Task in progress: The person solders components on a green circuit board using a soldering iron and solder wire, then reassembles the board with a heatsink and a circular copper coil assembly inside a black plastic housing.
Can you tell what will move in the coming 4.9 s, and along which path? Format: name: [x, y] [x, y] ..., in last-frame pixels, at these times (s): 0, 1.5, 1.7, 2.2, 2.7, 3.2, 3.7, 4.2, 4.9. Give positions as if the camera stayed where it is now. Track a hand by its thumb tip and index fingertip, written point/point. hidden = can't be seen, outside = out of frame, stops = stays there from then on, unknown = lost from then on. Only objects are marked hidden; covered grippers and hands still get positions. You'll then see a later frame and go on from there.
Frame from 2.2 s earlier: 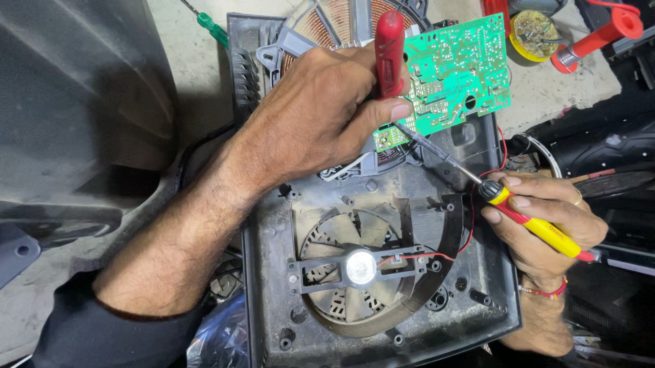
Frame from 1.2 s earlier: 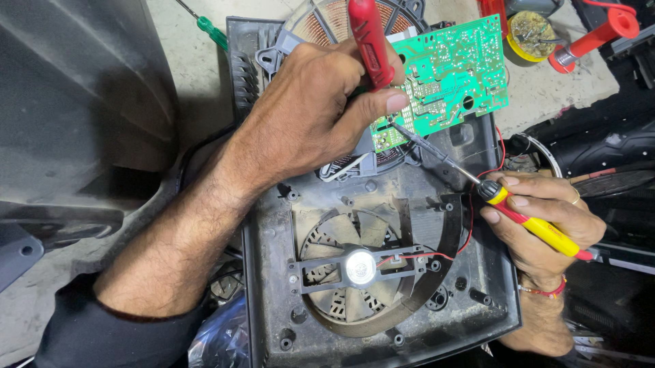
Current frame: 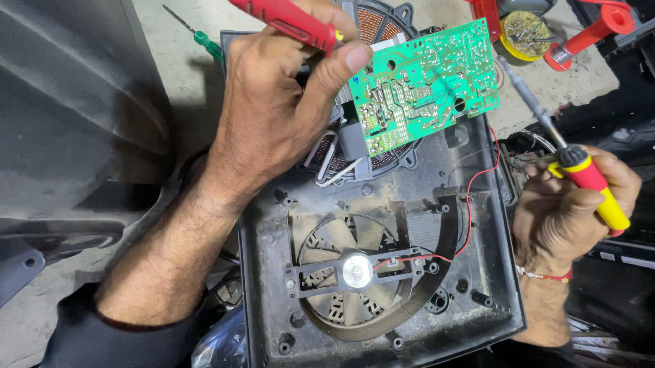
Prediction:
yellow and red soldering iron: [578, 168] [568, 38] [569, 36] [573, 36] [592, 45] [581, 128] [541, 143] [534, 146] [498, 208]
red-handled scalpel knife: [292, 20] [214, 38] [226, 40] [246, 48] [243, 42] [240, 47] [255, 51] [257, 55] [282, 63]
left hand: [366, 46]/[345, 45] outside/[232, 10] outside/[239, 17] [255, 8]/[250, 12] outside/[260, 7] [267, 10]/outside [279, 17]/[273, 10] [280, 17]/[275, 18] [316, 35]/[313, 9]
right hand: [592, 201]/[594, 173] [567, 54]/[578, 34] [566, 52]/[580, 30] [554, 49]/[587, 25] [588, 58]/[602, 41] [612, 136]/[586, 135] [543, 146]/[541, 139] [534, 152]/[535, 142] [479, 209]/[505, 190]

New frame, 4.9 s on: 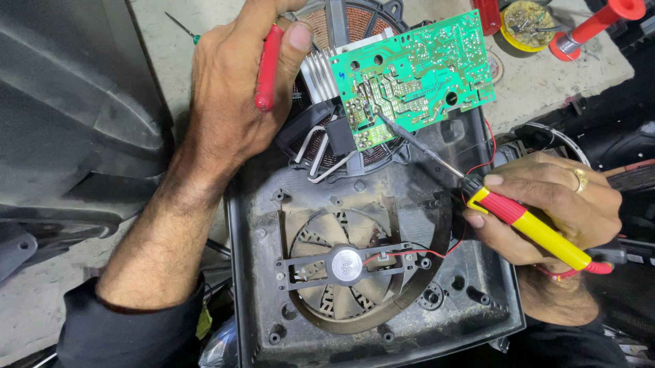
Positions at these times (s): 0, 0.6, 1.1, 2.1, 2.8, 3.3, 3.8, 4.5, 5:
yellow and red soldering iron: [491, 201] [502, 192] [502, 192] [506, 186] [509, 185] [515, 170] [519, 170] [633, 154] [652, 159]
red-handled scalpel knife: [270, 56] [276, 57] [277, 58] [275, 59] [276, 59] [279, 64] [286, 61] [294, 48] [289, 39]
left hand: [300, 28]/[299, 4] [312, 27]/[305, 9] [306, 31]/[305, 7] [303, 31]/[305, 7] [302, 31]/[303, 7] [306, 38]/[306, 9] [324, 32]/[311, 6] [342, 26]/outside [337, 16]/[315, 3]
right hand: [472, 203]/[499, 183] [484, 195]/[512, 168] [483, 196]/[510, 169] [485, 191]/[515, 162] [489, 191]/[517, 159] [497, 178]/[521, 155] [503, 177]/[526, 154] [629, 162]/[647, 149] [647, 156]/outside

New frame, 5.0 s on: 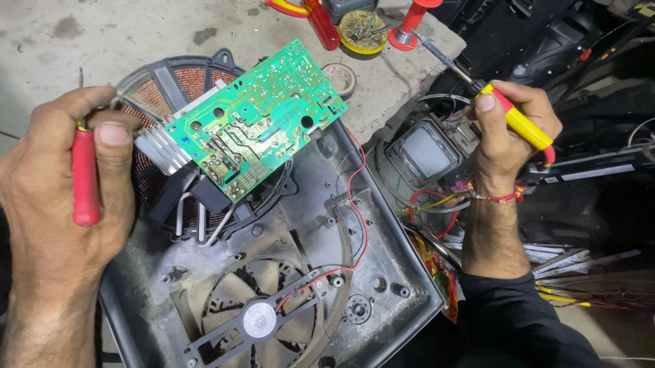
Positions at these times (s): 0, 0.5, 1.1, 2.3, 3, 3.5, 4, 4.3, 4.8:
yellow and red soldering iron: [494, 98] [510, 137] [450, 126] hidden hidden hidden hidden [439, 168] [439, 168]
red-handled scalpel knife: [84, 155] [59, 178] [36, 134] [42, 168] [50, 168] [76, 178] [173, 258] [273, 240] [291, 214]
left hand: [122, 114]/[101, 104] [84, 153]/[70, 101] [81, 106]/[24, 80] [52, 136]/outside [61, 134]/outside [92, 144]/[30, 107] [187, 176]/[157, 153] [258, 188]/[253, 169] [276, 163]/[265, 155]
right hand: [488, 98]/[495, 90] [523, 126]/[522, 131] [437, 101]/[432, 108] unknown

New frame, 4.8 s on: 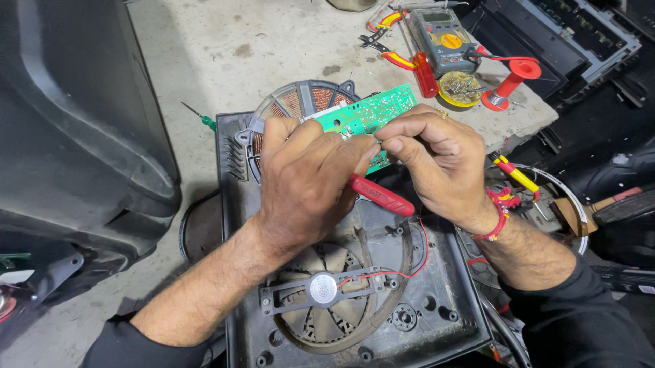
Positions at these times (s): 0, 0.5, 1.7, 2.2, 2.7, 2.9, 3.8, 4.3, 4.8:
red-handled scalpel knife: [374, 192] [359, 193] [363, 199] [365, 205] [323, 194] [272, 175] [283, 184] [285, 185] [279, 184]
left hand: [372, 153]/[368, 143] [357, 153]/[353, 140] [355, 163]/[355, 138] [353, 167]/[361, 134] [311, 144]/[312, 128] [274, 127]/[276, 117] [272, 139]/[273, 130] stops
right hand: [391, 137]/[384, 133] [379, 139]/[374, 127] [374, 144]/[369, 138] [380, 139]/[376, 132] [371, 155]/[372, 149] [362, 162]/[364, 153] [355, 178]/[347, 167] [359, 176]/[356, 168] [358, 173]/[360, 166]

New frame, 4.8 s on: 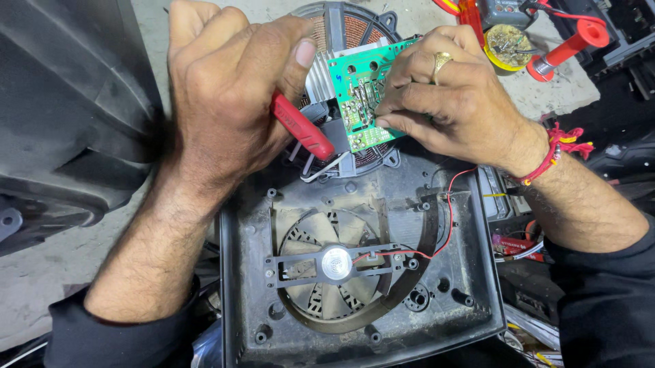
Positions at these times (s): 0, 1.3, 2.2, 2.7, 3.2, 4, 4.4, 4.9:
red-handled scalpel knife: [297, 123] [518, 89] [486, 101] [480, 103] [481, 102] [442, 137] [420, 136] [420, 137]
left hand: [295, 52]/[301, 38] [319, 155]/[354, 119] [322, 147]/[352, 114] [324, 144]/[354, 115] [320, 147]/[347, 114] [328, 144]/[351, 115] [327, 149]/[351, 121] [322, 155]/[342, 130]
right hand: [384, 123]/[390, 113] [519, 74]/[510, 80] [478, 94]/[480, 87] [471, 95]/[476, 91] [470, 91]/[476, 90] [432, 135]/[442, 117] [403, 145]/[415, 117] [399, 146]/[411, 119]

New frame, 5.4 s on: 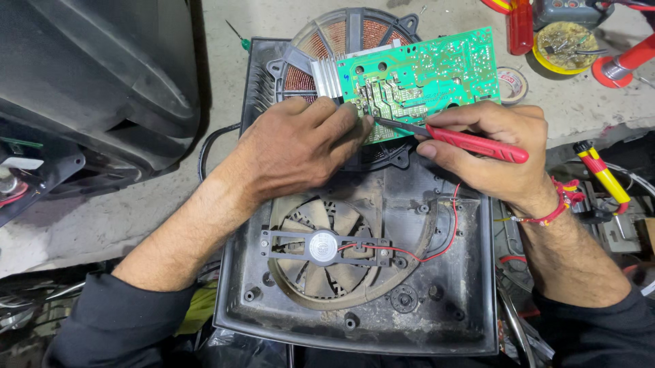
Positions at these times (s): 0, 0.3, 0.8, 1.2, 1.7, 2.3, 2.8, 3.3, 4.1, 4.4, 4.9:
yellow and red soldering iron: [596, 165] [596, 165] [596, 165] [596, 165] [596, 165] [602, 160] [606, 157] outside outside outside outside
red-handled scalpel knife: [455, 139] [457, 139] [516, 129] [601, 135] [551, 62] [534, 75] stops
left hand: [342, 152]/[366, 122] [344, 151]/[367, 125] [344, 141]/[371, 116] [344, 141]/[369, 113] [354, 134]/[378, 109] [359, 139]/[376, 117] [364, 136]/[378, 118] [357, 134]/[382, 111] stops
right hand: [425, 147]/[439, 122] [426, 147]/[441, 119] [497, 122]/[518, 104] [613, 144]/[604, 123] [548, 82]/[584, 56] [612, 133]/[607, 124] [617, 174]/[600, 170] outside outside outside outside

